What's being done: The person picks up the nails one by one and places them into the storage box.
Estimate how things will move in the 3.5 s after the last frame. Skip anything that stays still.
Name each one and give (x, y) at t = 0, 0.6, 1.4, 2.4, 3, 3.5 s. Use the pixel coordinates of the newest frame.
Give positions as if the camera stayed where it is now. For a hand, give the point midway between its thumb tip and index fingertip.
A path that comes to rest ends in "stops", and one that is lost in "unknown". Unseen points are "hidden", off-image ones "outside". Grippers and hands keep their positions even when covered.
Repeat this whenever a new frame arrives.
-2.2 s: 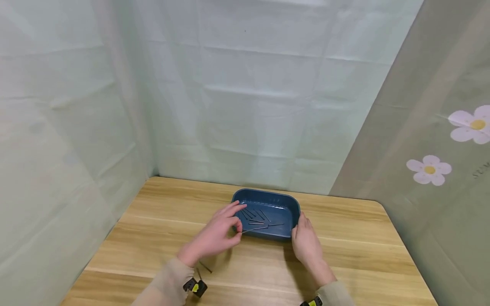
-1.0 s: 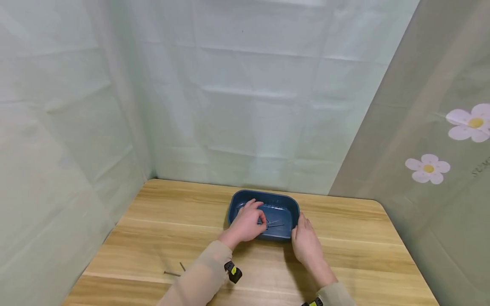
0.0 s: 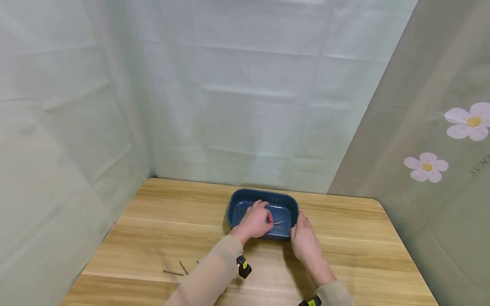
left hand: (263, 227) (266, 227) (266, 228) (269, 225) (256, 225) (232, 226)

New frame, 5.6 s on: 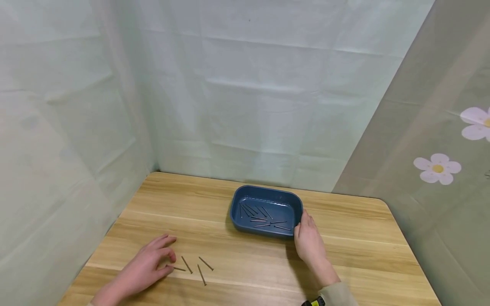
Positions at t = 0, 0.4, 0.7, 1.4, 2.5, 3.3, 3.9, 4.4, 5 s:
thin metal nail: (178, 269) (178, 269) (178, 269) (178, 268) (189, 258) (213, 247) (234, 238) (253, 227) (266, 222)
left hand: (164, 268) (166, 269) (166, 270) (164, 271) (175, 264) (200, 249) (222, 242) (239, 233) (253, 225)

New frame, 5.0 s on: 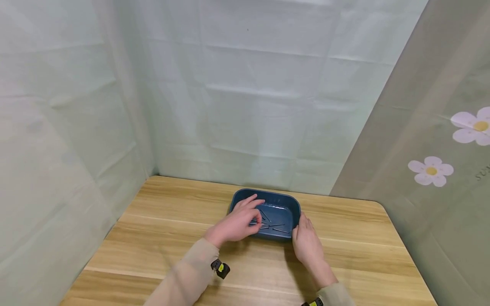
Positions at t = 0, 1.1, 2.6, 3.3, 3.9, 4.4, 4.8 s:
thin metal nail: (264, 224) (276, 219) (279, 222) stops
left hand: (251, 227) (264, 222) (267, 221) (268, 220) (267, 218) stops

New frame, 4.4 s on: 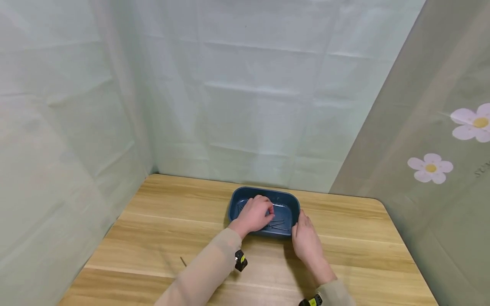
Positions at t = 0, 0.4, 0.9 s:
left hand: (264, 217) (263, 217) (250, 216)

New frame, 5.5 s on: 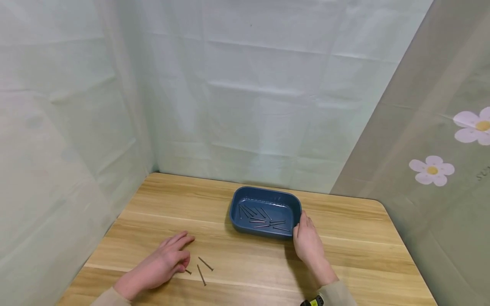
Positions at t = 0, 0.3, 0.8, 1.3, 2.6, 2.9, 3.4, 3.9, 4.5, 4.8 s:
thin metal nail: (186, 270) (186, 270) (187, 268) (190, 264) (197, 259) (198, 258) (203, 255) (213, 248) (228, 241) (232, 239)
left hand: (175, 273) (174, 272) (175, 270) (177, 267) (185, 260) (186, 260) (192, 255) (201, 249) (216, 242) (220, 240)

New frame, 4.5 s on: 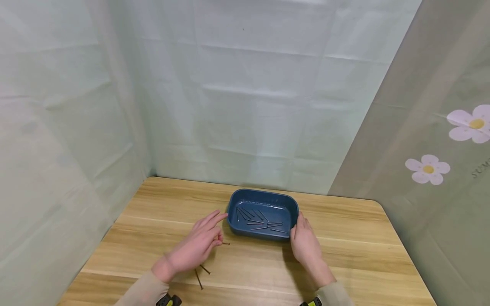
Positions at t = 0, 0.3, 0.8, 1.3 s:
thin metal nail: (224, 243) (229, 242) (241, 235) (253, 229)
left hand: (212, 245) (217, 243) (228, 236) (240, 231)

